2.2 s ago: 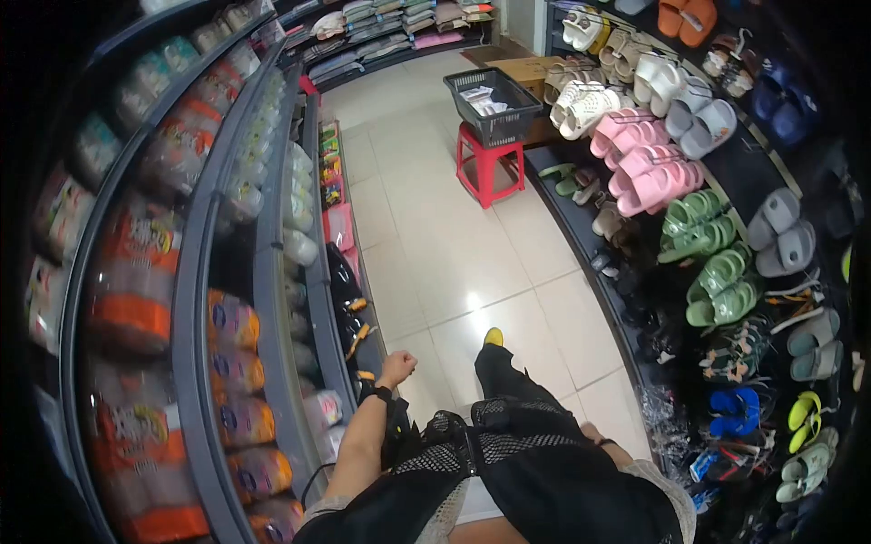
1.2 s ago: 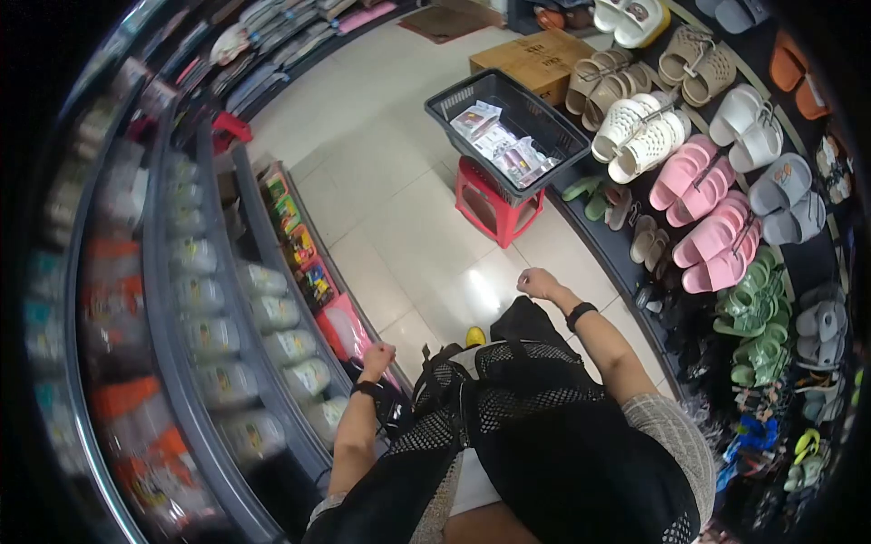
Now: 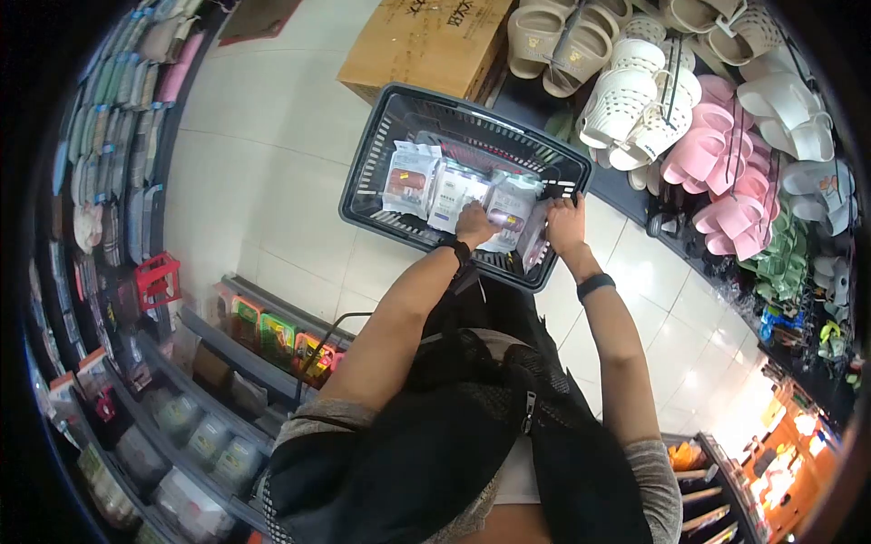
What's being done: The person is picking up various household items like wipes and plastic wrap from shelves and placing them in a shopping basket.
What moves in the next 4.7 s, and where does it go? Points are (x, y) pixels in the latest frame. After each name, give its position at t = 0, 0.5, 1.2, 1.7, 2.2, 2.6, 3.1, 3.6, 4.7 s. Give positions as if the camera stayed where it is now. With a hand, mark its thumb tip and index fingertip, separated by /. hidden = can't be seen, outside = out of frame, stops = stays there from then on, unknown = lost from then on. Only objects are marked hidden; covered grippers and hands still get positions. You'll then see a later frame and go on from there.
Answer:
white pouch with purple rolls: (535, 234) (523, 231) (417, 200) (413, 192) (435, 187) (454, 196) (662, 341) (718, 445) (773, 468)
white pouch with purple rolls: (508, 212) (503, 208) (403, 183) (400, 170) (412, 172) (428, 170) (661, 279) (733, 409) (781, 450)
white pouch with pink rolls: (410, 180) (410, 180) (396, 163) (396, 163) (404, 168) (422, 167) (632, 239) (728, 371) (782, 432)
left hand: (498, 226)/(479, 204) (493, 219)/(477, 205) (395, 183)/(385, 169) (390, 167)/(386, 168) (409, 174)/(411, 173) (423, 172)/(428, 169) (660, 301)/(658, 285) (734, 422)/(726, 411) (782, 452)/(779, 450)
right hand: (552, 211)/(551, 204) (532, 208)/(536, 209) (405, 160)/(414, 154) (409, 197)/(441, 186) (434, 182)/(440, 172) (459, 191)/(461, 178) (675, 368)/(679, 343) (717, 459)/(718, 446) (768, 476)/(767, 470)

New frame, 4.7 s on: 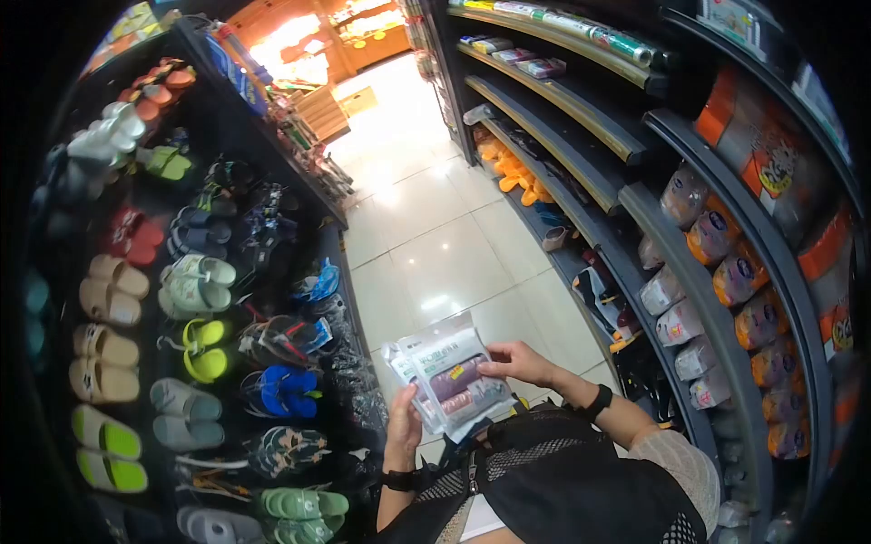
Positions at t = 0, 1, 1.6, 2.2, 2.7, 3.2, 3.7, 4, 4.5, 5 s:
white pouch with purple rolls: (456, 374) (526, 93) (568, 74) (568, 73) (569, 68) (569, 68) (569, 68) (569, 68) (569, 68) (572, 74)
white pouch with purple rolls: (411, 378) (469, 110) (507, 73) (522, 60) (540, 56) (591, 88) (593, 72) stops
white pouch with pink rolls: (395, 367) hidden hidden hidden (540, 67) (539, 80) (571, 85) (620, 115) (633, 137) (633, 132)
left hand: (411, 385)/(419, 376) (454, 106)/(464, 113) (496, 68)/(506, 77) (514, 55)/(524, 65) (531, 53)/(541, 64) (530, 60)/(537, 66) (563, 62)/(571, 68) (582, 66)/(586, 64) (582, 73)/(587, 71) (590, 75)/(593, 72)
right hand: (480, 367)/(475, 362) (533, 89)/(535, 92) (576, 64)/(582, 72) (572, 67)/(583, 72) (546, 58)/(554, 61) (605, 85)/(617, 86) (577, 67)/(587, 69) (631, 91)/(636, 94) (642, 111)/(655, 121) (644, 108)/(657, 118)

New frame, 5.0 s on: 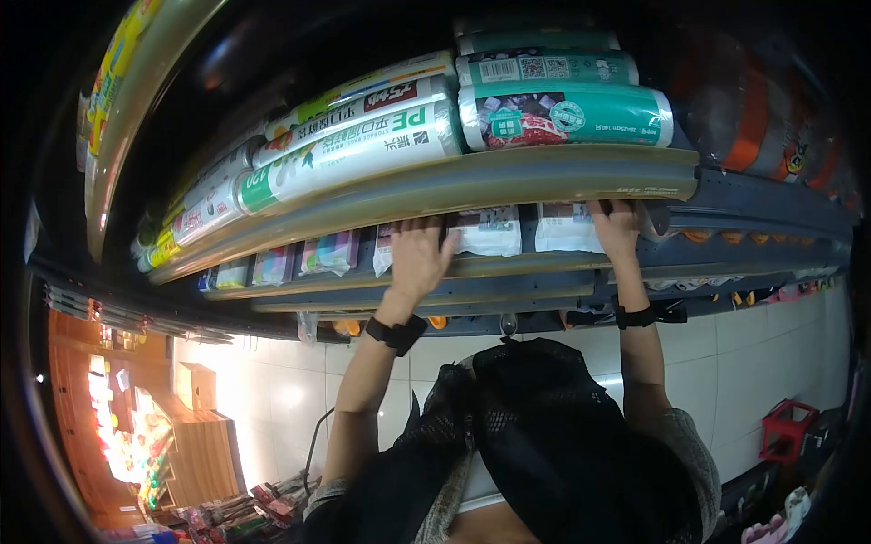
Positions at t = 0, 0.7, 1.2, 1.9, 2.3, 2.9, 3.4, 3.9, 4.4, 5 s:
white pouch with purple rolls: (397, 245) (403, 239) (411, 223) (396, 171) (396, 171) hidden hidden hidden hidden hidden
white pouch with pink rolls: (569, 227) (571, 220) (569, 186) (569, 186) (569, 186) hidden hidden hidden hidden hidden
left hand: (446, 225)/(432, 206) (467, 240)/(451, 210) (425, 248)/(420, 215) (457, 220)/(444, 201) (595, 333)/(601, 315) (698, 360)/(698, 358) (820, 358)/(817, 354) (823, 341)/(819, 342) (842, 314)/(840, 315) unknown
right hand: (590, 192)/(604, 181) (587, 193)/(599, 180) (565, 295)/(564, 286) (600, 424)/(603, 422) (665, 512)/(661, 512) (735, 462)/(730, 463) (762, 461)/(758, 462) (818, 437)/(814, 439) unknown

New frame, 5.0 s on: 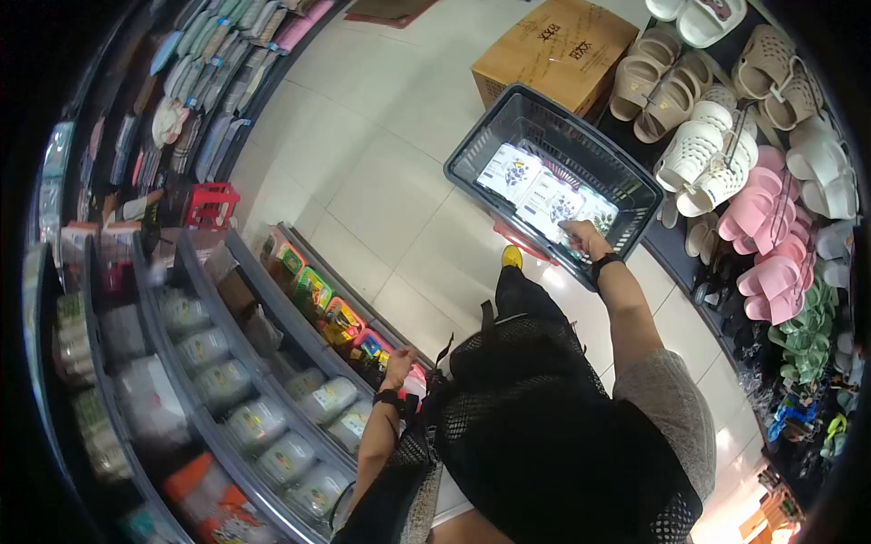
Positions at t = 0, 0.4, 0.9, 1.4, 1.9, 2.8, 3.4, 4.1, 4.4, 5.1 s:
white pack with lavender print: (548, 204) (545, 203) (526, 146) (428, 159) (398, 179) (416, 230) (669, 397) (777, 463) (784, 484) (759, 536)
white lavender pack with yellow sticker: (510, 173) (510, 173) (510, 173) (510, 173) (507, 165) (544, 249) (675, 423) (745, 487) (750, 507) outside
left hand: (413, 344)/(416, 347) (396, 259)/(398, 259) (455, 153)/(458, 151) (417, 154)/(419, 155) (391, 176)/(387, 180) (380, 238)/(397, 224) (669, 416)/(676, 393) (786, 468)/(784, 462) (791, 486)/(789, 483) (763, 539)/(762, 535)
right hand: (558, 220)/(564, 225) (545, 202)/(548, 208) (544, 142)/(543, 146) (525, 164)/(540, 172) (499, 147)/(501, 157) (557, 265)/(549, 249) (692, 469)/(694, 448) (750, 516)/(751, 504) (755, 530)/(755, 520) outside

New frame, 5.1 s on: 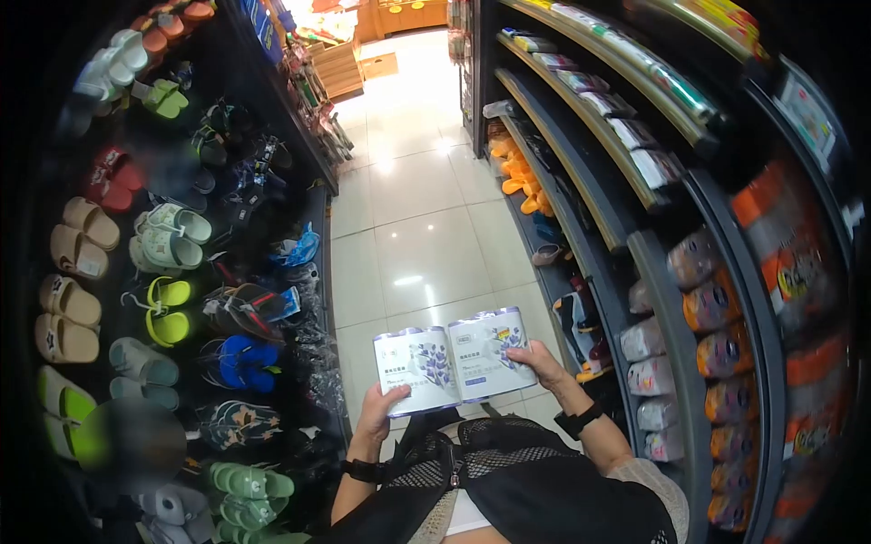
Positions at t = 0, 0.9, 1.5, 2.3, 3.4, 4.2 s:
white pack with lavender print: (416, 370) (415, 122) (466, 78) (515, 72) (524, 79) (524, 79)
white lavender pack with yellow sticker: (491, 354) (475, 134) (499, 93) (518, 87) (530, 94) (532, 92)
left hand: (407, 385)/(407, 374) (410, 110)/(407, 112) (461, 66)/(460, 68) (516, 55)/(517, 57) (516, 63)/(522, 61) (510, 74)/(521, 68)
right hand: (510, 348)/(499, 345) (480, 121)/(479, 126) (500, 80)/(503, 83) (517, 70)/(520, 76) (540, 88)/(543, 94) (530, 80)/(535, 85)

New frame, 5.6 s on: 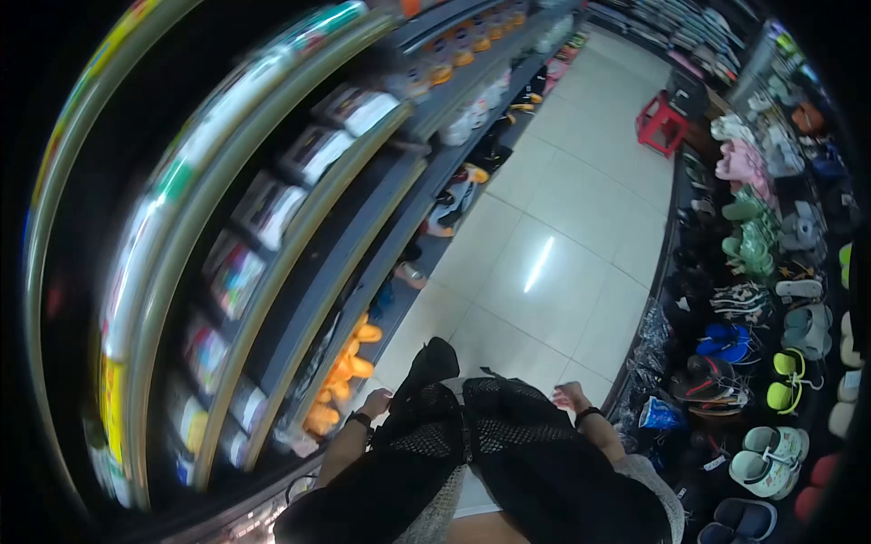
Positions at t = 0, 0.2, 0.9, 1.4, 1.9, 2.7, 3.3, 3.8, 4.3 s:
left hand: (394, 403)/(393, 398) (408, 352)/(402, 348) (537, 134)/(533, 138) (571, 92)/(571, 93) (586, 65)/(584, 67) (685, 59)/(685, 60) (700, 84)/(698, 86) (694, 92)/(693, 94) (695, 94)/(695, 97)
right hand: (553, 381)/(554, 385) (551, 315)/(549, 317) (615, 244)/(616, 248) (652, 126)/(652, 129) (667, 113)/(666, 115) (706, 85)/(704, 86) (702, 101)/(701, 106) stops

